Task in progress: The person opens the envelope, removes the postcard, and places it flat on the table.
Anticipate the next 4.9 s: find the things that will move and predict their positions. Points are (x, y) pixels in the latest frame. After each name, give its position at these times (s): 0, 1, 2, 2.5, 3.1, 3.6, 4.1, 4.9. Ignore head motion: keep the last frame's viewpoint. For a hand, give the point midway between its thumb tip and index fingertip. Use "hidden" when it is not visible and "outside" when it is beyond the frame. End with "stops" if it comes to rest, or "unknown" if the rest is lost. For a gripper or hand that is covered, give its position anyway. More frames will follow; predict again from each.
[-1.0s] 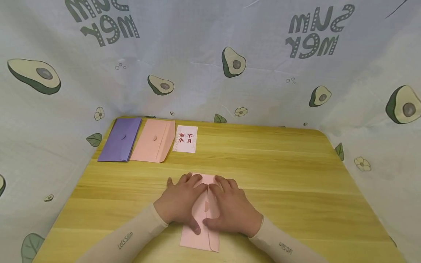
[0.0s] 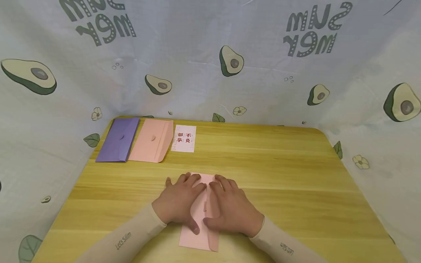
left hand: (210, 209) (211, 209) (211, 211) (211, 211) (217, 207) (232, 207) (230, 210) (227, 210)
right hand: (214, 202) (225, 201) (234, 204) stops

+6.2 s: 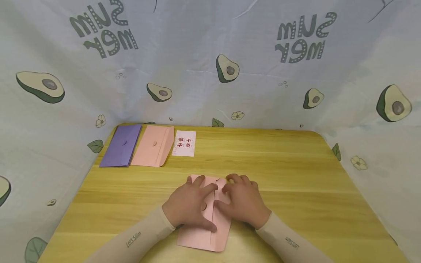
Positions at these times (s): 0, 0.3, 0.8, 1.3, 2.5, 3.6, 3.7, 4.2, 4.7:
right hand: (228, 201) (227, 201) (227, 202) (227, 203) (226, 202) (229, 195) (230, 195) (233, 195) (236, 197)

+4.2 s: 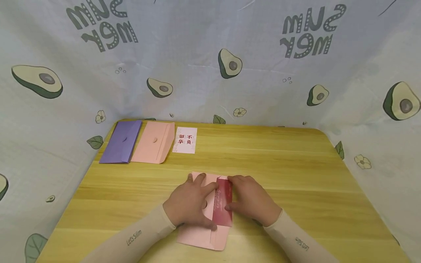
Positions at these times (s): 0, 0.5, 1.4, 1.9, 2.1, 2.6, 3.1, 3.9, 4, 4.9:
pink envelope: (202, 210) (202, 210) (202, 210) (201, 210) (202, 210) (203, 210) (207, 204) (211, 173) (211, 170) (214, 147)
red postcard: (220, 202) (222, 202) (228, 202) (231, 202) (232, 201) (236, 200) (249, 190) (249, 167) (248, 165) (242, 147)
left hand: (225, 207) (225, 207) (225, 207) (225, 208) (225, 208) (226, 208) (229, 205) (231, 173) (230, 168) (229, 151)
right hand: (235, 193) (237, 196) (244, 194) (246, 194) (247, 195) (250, 194) (265, 184) (261, 163) (260, 163) (254, 145)

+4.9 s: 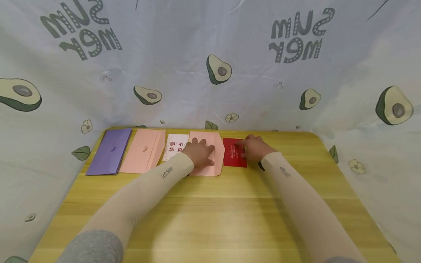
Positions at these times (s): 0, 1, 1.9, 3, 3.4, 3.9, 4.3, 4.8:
purple envelope: (110, 151) (110, 151) (110, 151) (112, 152) (113, 153) (109, 153) (119, 157) (157, 177)
left hand: (221, 157) (224, 153) (159, 145) (122, 153) (121, 154) (115, 149) (133, 149) (174, 168)
right hand: (247, 151) (248, 151) (251, 178) (252, 186) (252, 187) (252, 187) (250, 186) (227, 181)

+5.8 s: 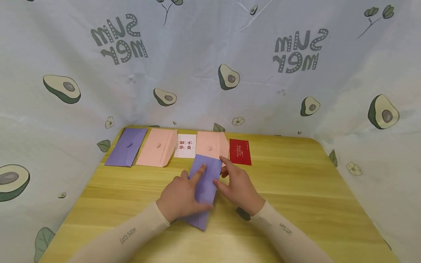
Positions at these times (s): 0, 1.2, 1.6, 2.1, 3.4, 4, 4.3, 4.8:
purple envelope: (201, 191) (207, 216) (207, 214) (206, 211) stops
left hand: (216, 186) (214, 213) stops
right hand: (224, 171) (227, 192) (222, 198) (214, 207) (215, 207) (217, 205) stops

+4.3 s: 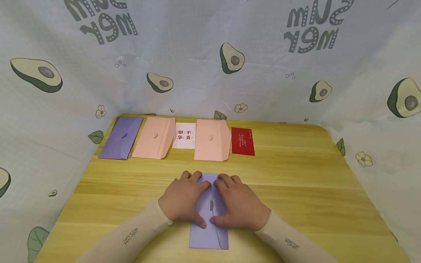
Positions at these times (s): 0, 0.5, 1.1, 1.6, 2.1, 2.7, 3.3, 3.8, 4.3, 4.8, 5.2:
left hand: (215, 207) (215, 207) (215, 207) (216, 207) (215, 207) (215, 207) (213, 205) (216, 203) (230, 200) (230, 204) (230, 205)
right hand: (220, 202) (221, 202) (224, 200) (229, 199) (235, 200) (239, 201) stops

